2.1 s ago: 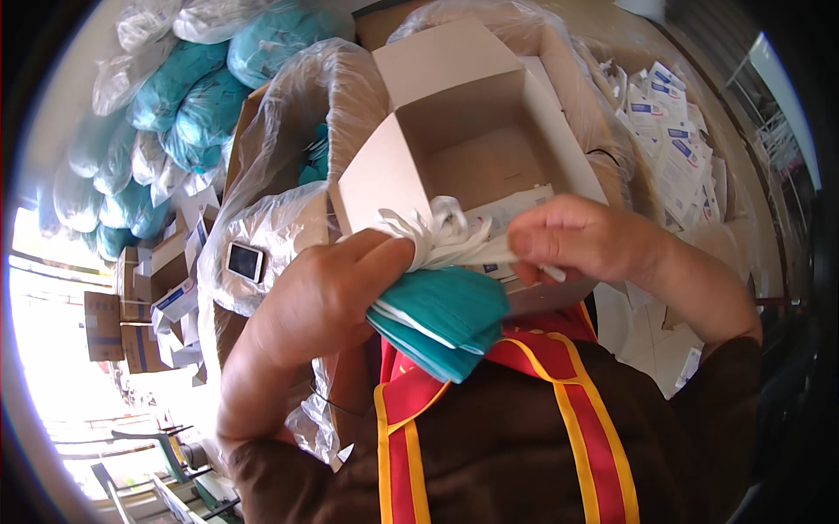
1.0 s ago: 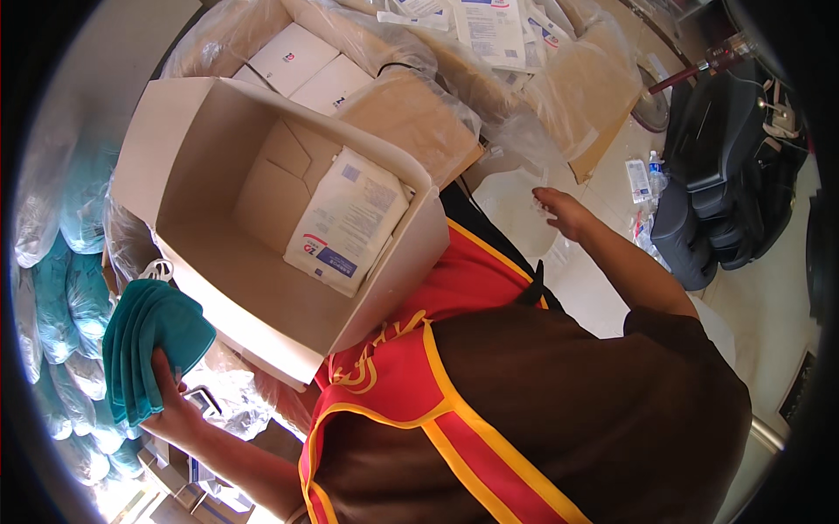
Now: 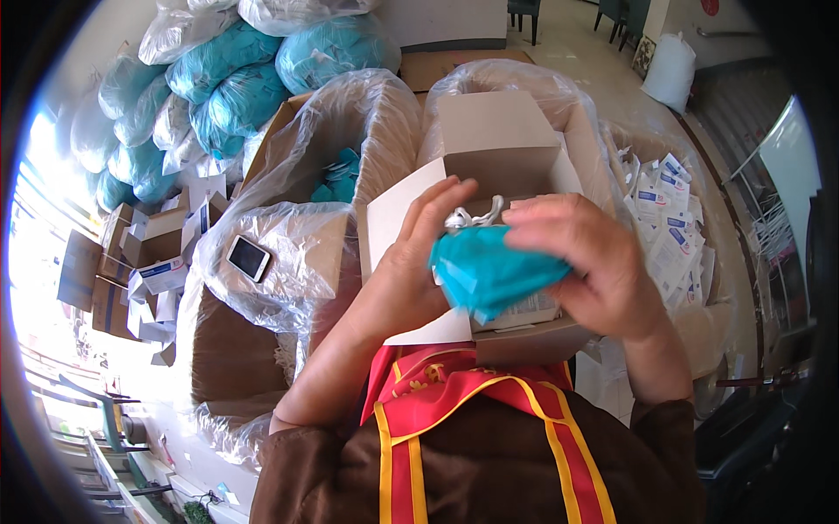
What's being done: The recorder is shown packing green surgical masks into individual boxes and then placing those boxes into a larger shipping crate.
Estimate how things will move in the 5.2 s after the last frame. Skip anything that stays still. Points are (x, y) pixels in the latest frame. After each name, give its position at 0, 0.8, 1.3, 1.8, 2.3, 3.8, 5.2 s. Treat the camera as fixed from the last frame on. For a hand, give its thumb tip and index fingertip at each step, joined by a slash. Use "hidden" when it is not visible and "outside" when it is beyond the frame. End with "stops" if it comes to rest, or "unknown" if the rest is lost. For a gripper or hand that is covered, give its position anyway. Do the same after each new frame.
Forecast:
thick stack of teal masks: (496, 269) (528, 214) (462, 222) (487, 332) (412, 190) (449, 183) (502, 220)
large bundle of white elastic straps: (475, 216) (479, 291) (462, 276) (461, 352) (420, 271) (451, 285) (470, 308)
left hand: (477, 264)/(465, 209) (473, 237)/(496, 210) (433, 247)/(433, 220) (451, 378)/(448, 358) (398, 241)/(399, 233) (423, 230)/(429, 214) (448, 255)/(443, 199)
right hand: (533, 276)/(519, 231) (542, 170)/(507, 162) (526, 275)/(499, 281) (540, 379)/(571, 363) (503, 251)/(488, 235) (460, 307)/(443, 299) (517, 225)/(497, 187)

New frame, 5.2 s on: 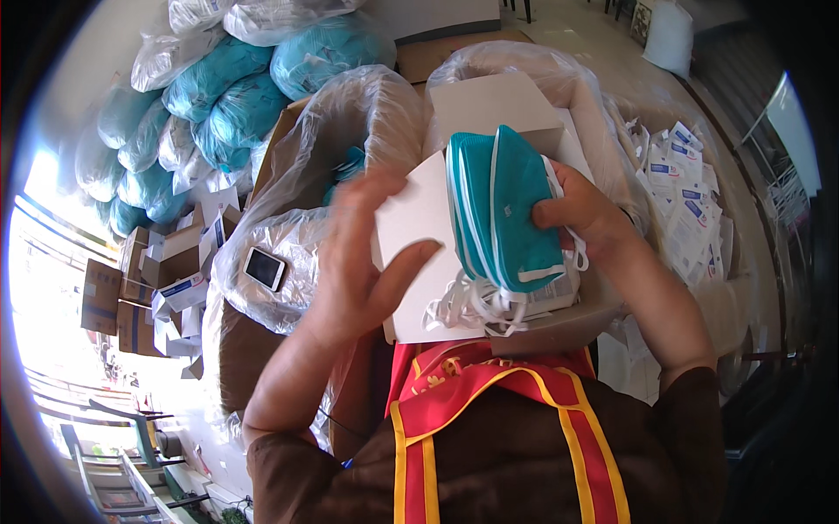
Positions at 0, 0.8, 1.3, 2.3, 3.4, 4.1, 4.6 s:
thick stack of teal masks: (505, 212) (465, 267) (366, 291) (519, 250) (283, 152) (289, 221) hidden
large bundle of white elastic straps: (478, 305) (504, 301) (645, 357) (504, 325) (616, 270) (448, 247) (281, 339)
left hand: (447, 257)/(437, 200) (448, 291)/(445, 263) (352, 331)/(350, 318) (485, 319)/(496, 285) (311, 156)/(284, 155) (446, 268)/(436, 224) (256, 339)/(236, 312)
right hand: (519, 218)/(498, 177) (507, 344)/(496, 317) (662, 381)/(643, 364) (499, 376)/(484, 360) (629, 256)/(617, 238) (461, 313)/(440, 258) (521, 231)/(517, 228)

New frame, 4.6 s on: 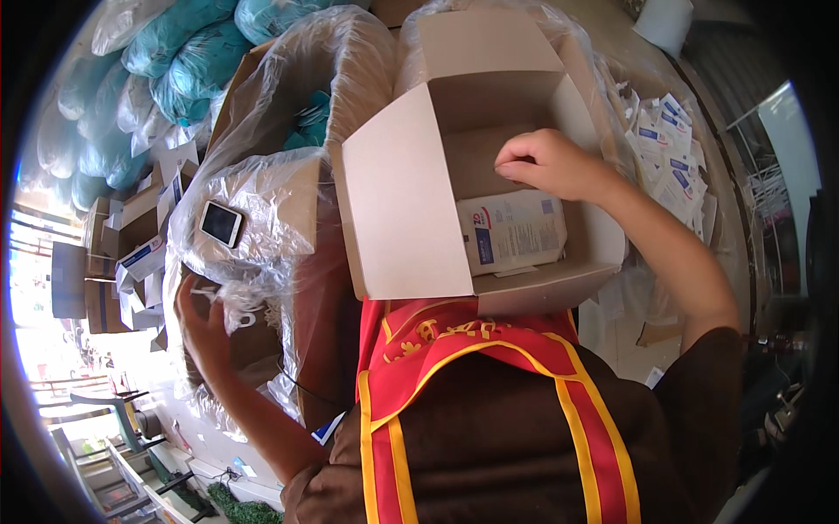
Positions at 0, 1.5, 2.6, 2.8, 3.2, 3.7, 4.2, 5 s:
stack of white printed mask packets: (511, 232) (536, 202) (552, 163) (481, 159) (529, 225) (531, 235) (505, 221) (547, 245)
thin stack of teal masks: hidden hidden hidden (495, 293) (495, 267) (494, 239) (493, 215) hidden
small bundle of white elastic straps: hidden hidden hidden (503, 273) (495, 254) (486, 233) (478, 216) hidden
left hand: (213, 305)/(190, 277) (494, 177)/(482, 168) (445, 131)/(451, 158) (384, 103)/(394, 120) (484, 182)/(486, 171) (473, 179)/(472, 183) (361, 127)/(360, 142) (472, 284)/(494, 237)
right hand: (507, 175)/(501, 172) (532, 181)/(532, 162) (495, 254)/(503, 249) (505, 410)/(502, 400) (518, 182)/(521, 157) (501, 201)/(517, 200) (513, 322)/(531, 311) (510, 254)/(517, 247)

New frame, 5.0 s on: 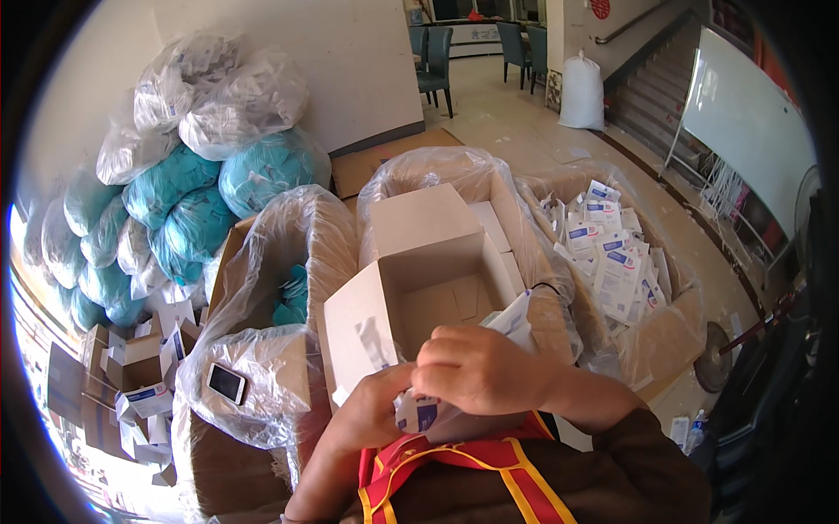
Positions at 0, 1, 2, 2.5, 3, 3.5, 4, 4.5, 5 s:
stack of white printed mask packets: (459, 380) (639, 263) (625, 287) stops
thin stack of teal masks: hidden (391, 305) (397, 303) (409, 316) (390, 326) (275, 276) (380, 419) (440, 433) (433, 428)
small bundle of white elastic straps: hidden (418, 366) (416, 349) (403, 375) (428, 362) (379, 351) (434, 368) (426, 376) (418, 383)
left hand: (422, 417)/(429, 383) (357, 327)/(344, 312) (369, 326)/(361, 323) (326, 357)/(346, 272) (405, 351)/(404, 308) (245, 299)/(316, 274) (371, 418)/(401, 381) (407, 417)/(415, 404) (397, 414)/(405, 399)
right hand: (430, 392)/(430, 387) (652, 286)/(655, 282) (486, 355)/(481, 344) (444, 295)/(449, 270) (442, 361)/(421, 294) (441, 393)/(437, 409) (449, 371)/(449, 368) (439, 386)/(420, 374) (443, 388)/(429, 379)

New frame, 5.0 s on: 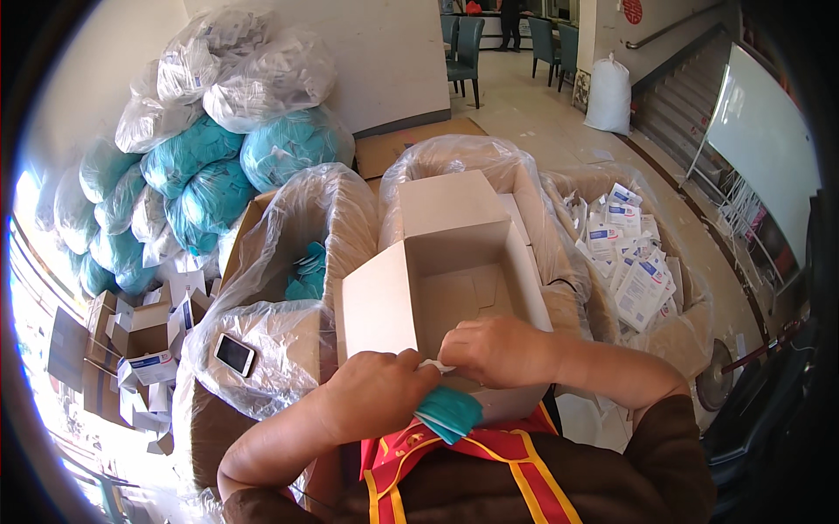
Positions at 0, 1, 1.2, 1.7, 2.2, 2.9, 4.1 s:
thin stack of teal masks: (447, 411) (428, 406) (412, 398) (342, 382) (371, 381) (411, 381) (384, 357)
small bundle of white elastic straps: (435, 365) (441, 367) (439, 371) (449, 388) (370, 373) (418, 376) (375, 342)
left hand: (413, 395)/(422, 381) (396, 397)/(409, 377) (382, 386)/(391, 365) (323, 366)/(319, 354) (347, 373)/(347, 343) (386, 371)/(402, 343) (358, 353)/(367, 323)
right hand: (459, 372)/(447, 362) (463, 366)/(464, 360) (464, 380)/(477, 372) (548, 412)/(563, 402) (508, 346)/(509, 361) (436, 362)/(436, 352) (491, 324)/(490, 332)

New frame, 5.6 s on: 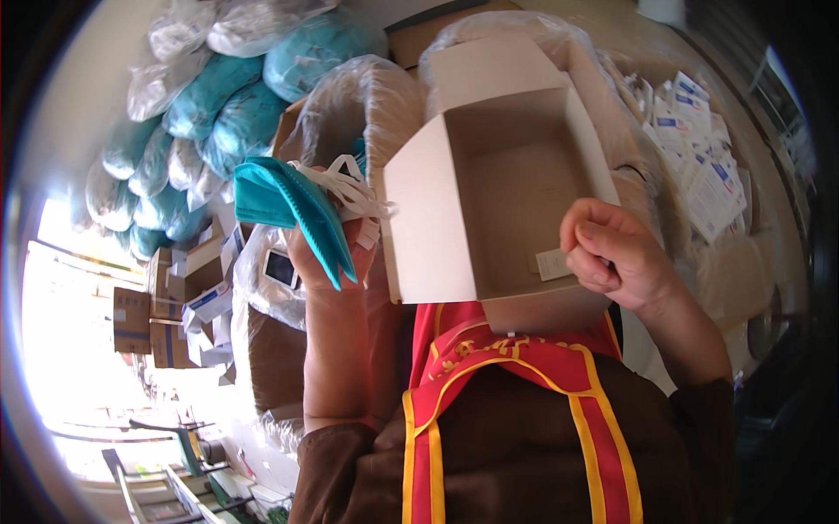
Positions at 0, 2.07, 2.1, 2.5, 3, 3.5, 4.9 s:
thin stack of teal masks: (291, 210) (567, 238) (569, 235) (556, 196) (519, 183) hidden (440, 214)
small bundle of white elastic straps: (350, 194) (543, 289) (541, 287) (534, 275) (526, 248) (501, 338) (623, 220)
left hand: (304, 207)/(320, 175) (529, 284)/(538, 238) (530, 290)/(541, 244) (504, 248)/(544, 208) (472, 214)/(497, 176) (502, 334)/(508, 303) (453, 259)/(402, 268)
right hand: (580, 224)/(575, 248) (574, 223)/(563, 195) (575, 220)/(564, 193) (557, 161)/(538, 144) (549, 290)/(487, 262) (503, 358)/(459, 345) (613, 223)/(603, 234)

